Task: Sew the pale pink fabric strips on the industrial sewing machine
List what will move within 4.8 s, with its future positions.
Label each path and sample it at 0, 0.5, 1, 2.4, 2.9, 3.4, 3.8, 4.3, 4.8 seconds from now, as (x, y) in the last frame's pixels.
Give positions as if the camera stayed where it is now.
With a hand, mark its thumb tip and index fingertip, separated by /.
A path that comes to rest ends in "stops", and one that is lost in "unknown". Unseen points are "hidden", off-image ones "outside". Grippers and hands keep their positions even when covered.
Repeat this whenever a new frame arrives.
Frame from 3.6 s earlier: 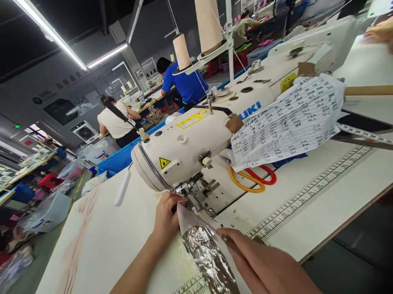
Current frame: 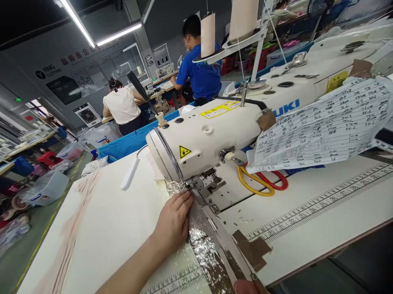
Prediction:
pale pink fabric strip: (221, 243) (229, 255) (223, 258) (207, 248) (199, 224) (207, 244) (198, 233) stops
wooden-handled awl: hidden hidden (238, 247) (220, 228) hidden hidden hidden hidden hidden
left hand: (183, 213)/(196, 198) (188, 209)/(196, 197) (184, 207)/(197, 197) (187, 210)/(191, 195) (188, 210)/(197, 200) (184, 195)/(189, 195) (184, 194)/(188, 197) (183, 194)/(189, 196) (184, 196)/(188, 193)

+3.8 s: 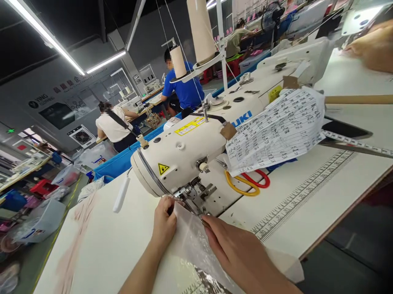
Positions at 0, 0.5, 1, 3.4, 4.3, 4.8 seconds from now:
pale pink fabric strip: (193, 245) (192, 243) (195, 244) (217, 272) (212, 268) (201, 257)
wooden-handled awl: hidden hidden hidden (229, 258) (214, 245) (212, 245)
left hand: (177, 206)/(182, 209) (177, 207)/(182, 208) (177, 208)/(181, 205) (193, 235)/(190, 210) (194, 238)/(193, 213) (181, 225)/(184, 206)
right hand: (211, 226)/(201, 220) (210, 224)/(199, 218) (209, 224)/(199, 216) (243, 263)/(225, 257) (228, 250)/(212, 246) (222, 247)/(205, 237)

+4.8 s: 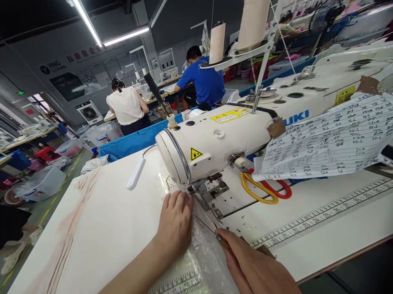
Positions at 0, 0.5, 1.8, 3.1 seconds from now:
pale pink fabric strip: (208, 249) (214, 242) hidden (172, 186)
wooden-handled awl: (222, 242) (240, 244) (260, 240) (211, 242)
left hand: (187, 215)/(193, 198) (202, 227)/(203, 205) unknown
right hand: (235, 246)/(216, 232) (249, 246)/(237, 235) (253, 242)/(246, 230) (209, 233)/(200, 224)

